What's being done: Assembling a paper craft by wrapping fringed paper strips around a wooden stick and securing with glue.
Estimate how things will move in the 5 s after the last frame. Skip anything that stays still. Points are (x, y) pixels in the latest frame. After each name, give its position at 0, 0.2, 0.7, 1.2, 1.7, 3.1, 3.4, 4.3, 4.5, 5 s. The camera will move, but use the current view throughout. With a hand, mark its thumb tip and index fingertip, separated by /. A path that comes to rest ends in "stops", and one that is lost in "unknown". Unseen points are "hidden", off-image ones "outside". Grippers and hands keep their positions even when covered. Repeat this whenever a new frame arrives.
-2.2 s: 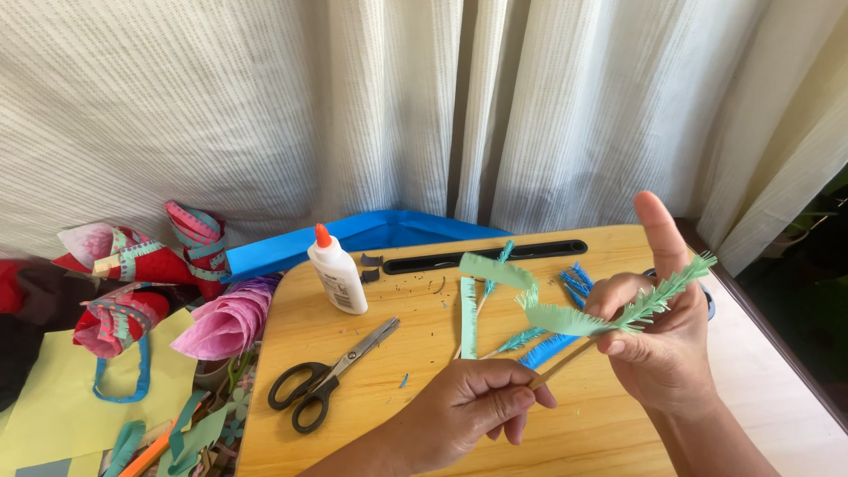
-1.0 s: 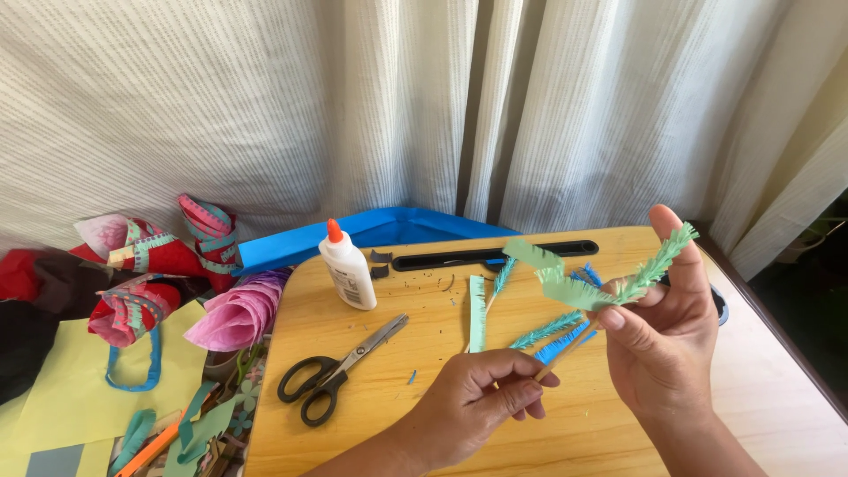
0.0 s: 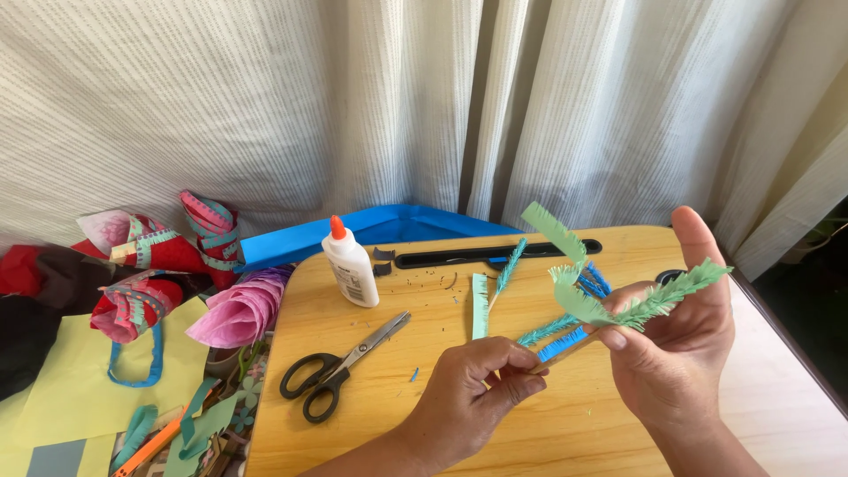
wooden stick wrapped with green fringed paper: (628, 317) (627, 317) (623, 313) (630, 312) (629, 316) (546, 331) (544, 336) (514, 318) (516, 314) (500, 302)
left hand: (542, 378)/(541, 375) (541, 378)/(536, 377) (552, 394)/(535, 387) (546, 389)/(560, 386) (546, 387)/(558, 383) (515, 350)/(512, 333) (512, 340)/(496, 344) (484, 317)/(476, 324) (480, 311)/(480, 319) (465, 305)/(462, 312)
right hand: (609, 332)/(686, 217) (608, 333)/(684, 218) (605, 329)/(667, 217) (618, 327)/(636, 211) (614, 331)/(642, 210) (530, 349)/(560, 244) (524, 355)/(556, 253) (565, 334)/(553, 282) (509, 345)/(507, 308) (484, 326)/(495, 307)

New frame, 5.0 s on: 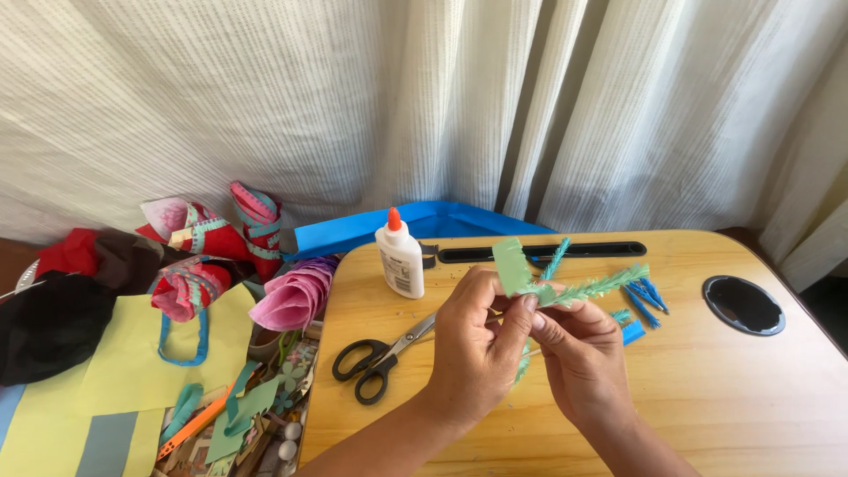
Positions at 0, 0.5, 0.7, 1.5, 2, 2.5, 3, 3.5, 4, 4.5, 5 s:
wooden stick wrapped with green fringed paper: (556, 298) (563, 303) (572, 304) (570, 304) (574, 307) (570, 304) (572, 307) (564, 308) (572, 312) (640, 291) (644, 306)
left hand: (527, 298)/(523, 305) (517, 307)/(514, 307) (526, 302)/(515, 309) (528, 304)/(519, 310) (527, 305)/(517, 314) (527, 303)/(519, 311) (533, 307)/(521, 311) (526, 304)/(515, 309) (546, 311)/(536, 319) (563, 333)/(583, 326) (576, 352)/(595, 339)
right hand: (534, 322)/(548, 303) (548, 332)/(548, 296) (583, 325)/(582, 288) (589, 317)/(581, 295) (592, 322)/(600, 293) (586, 312)/(585, 297) (590, 310)/(601, 304) (588, 317)/(600, 307) (560, 326)/(565, 307) (625, 305)/(615, 277) (638, 312)/(616, 321)

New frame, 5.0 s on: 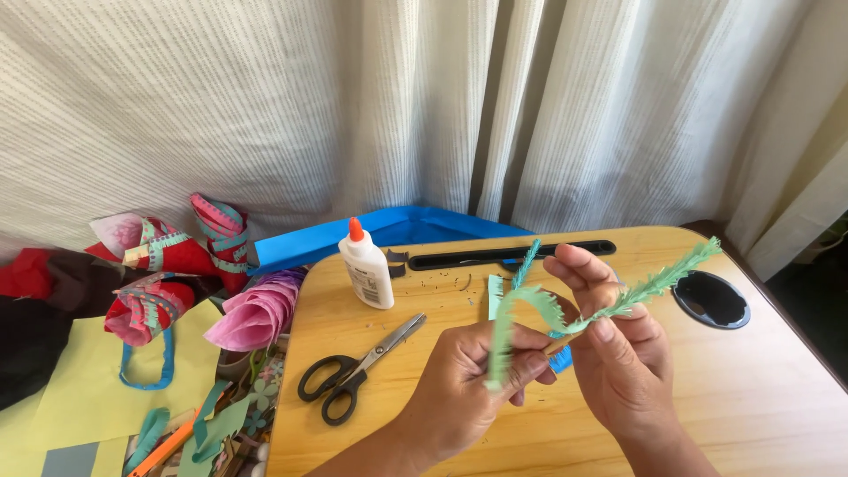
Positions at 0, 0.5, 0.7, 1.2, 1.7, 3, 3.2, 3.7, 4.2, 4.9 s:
wooden stick wrapped with green fringed paper: (607, 311) (602, 303) (612, 295) (620, 293) (622, 284) (619, 281) (616, 282) (618, 287) (616, 290) (636, 296)
left hand: (543, 362)/(561, 347) (547, 359)/(545, 346) (544, 359)/(562, 353) (550, 367)/(567, 367) (551, 368)/(566, 359) (551, 362)/(562, 349) (546, 362)/(555, 348) (551, 363)/(551, 355) (552, 365)/(546, 364) (554, 364)/(569, 364)
right hand: (600, 318)/(580, 328) (587, 317)/(569, 307) (607, 307)/(585, 292) (609, 306)/(583, 288) (599, 301)/(590, 275) (600, 304)/(603, 298) (598, 302)/(598, 300) (590, 308)/(596, 300) (586, 313)/(587, 292) (614, 311)/(615, 300)

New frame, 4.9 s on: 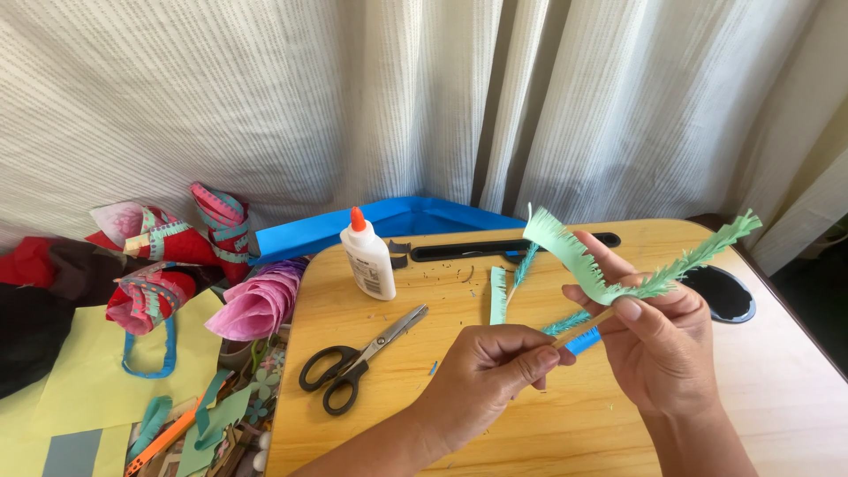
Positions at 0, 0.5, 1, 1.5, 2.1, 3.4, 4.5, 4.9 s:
wooden stick wrapped with green fringed paper: (643, 289) (642, 290) (645, 295) (640, 295) (633, 292) (630, 290) stops
left hand: (557, 356)/(572, 356) (555, 358)/(567, 346) (558, 360)/(572, 354) (559, 361)/(566, 346) (552, 347)/(561, 346) (550, 352)/(551, 340) (546, 346)/(556, 351) (546, 348)/(553, 346)
right hand: (619, 304)/(620, 292) (616, 306)/(612, 293) (617, 311)/(609, 296) (611, 315)/(612, 293) (598, 312)/(606, 302) (595, 312)/(598, 301) (590, 316)/(584, 312) (588, 319)/(581, 307)

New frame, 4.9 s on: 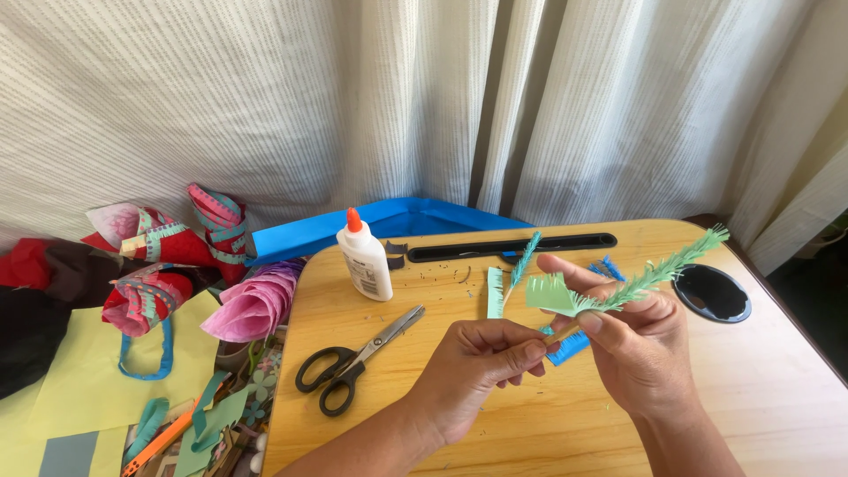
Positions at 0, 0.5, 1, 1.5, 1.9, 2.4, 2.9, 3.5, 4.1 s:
wooden stick wrapped with green fringed paper: (620, 295) (620, 291) (620, 293) (618, 294) (617, 287) (619, 290) (624, 293) (566, 312) (560, 305)
left hand: (542, 349)/(550, 348) (544, 348)/(553, 351) (544, 350)/(549, 348) (548, 356)/(545, 347) (541, 341)/(549, 350) (543, 346)/(547, 348) (544, 349)/(543, 349) (521, 328)/(519, 318) (508, 313)/(501, 325)
right hand: (583, 320)/(577, 308) (581, 313)/(585, 308) (581, 317)/(590, 306) (575, 319)/(577, 316) (579, 320)/(563, 322) (577, 322)/(570, 337) (588, 329)/(571, 333) (539, 329)/(534, 320) (526, 335)/(522, 331)

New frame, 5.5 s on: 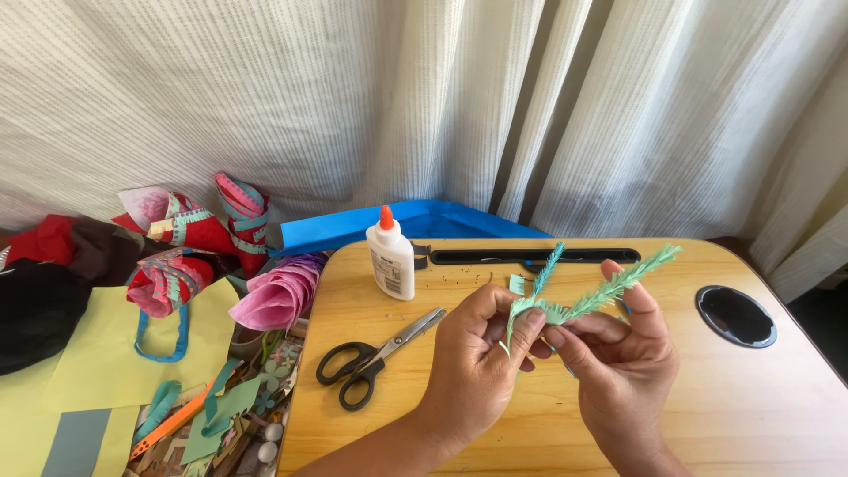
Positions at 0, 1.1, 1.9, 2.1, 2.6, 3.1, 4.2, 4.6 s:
wooden stick wrapped with green fringed paper: (583, 306) (580, 303) (588, 311) (575, 303) (578, 313) (565, 290) (565, 284) (564, 283)
left hand: (541, 315)/(531, 329) (544, 317)/(531, 329) (548, 322)/(537, 333) (542, 318)/(533, 324) (541, 318)/(532, 326) (539, 319)/(531, 319) (536, 330)/(565, 308) (569, 355)/(560, 289)
right hand: (553, 336)/(607, 270) (554, 331)/(609, 255) (585, 330)/(608, 267) (538, 349)/(554, 321) (533, 340)/(533, 330) (561, 324)/(558, 316) (566, 319)/(555, 313) (565, 314)/(558, 313)

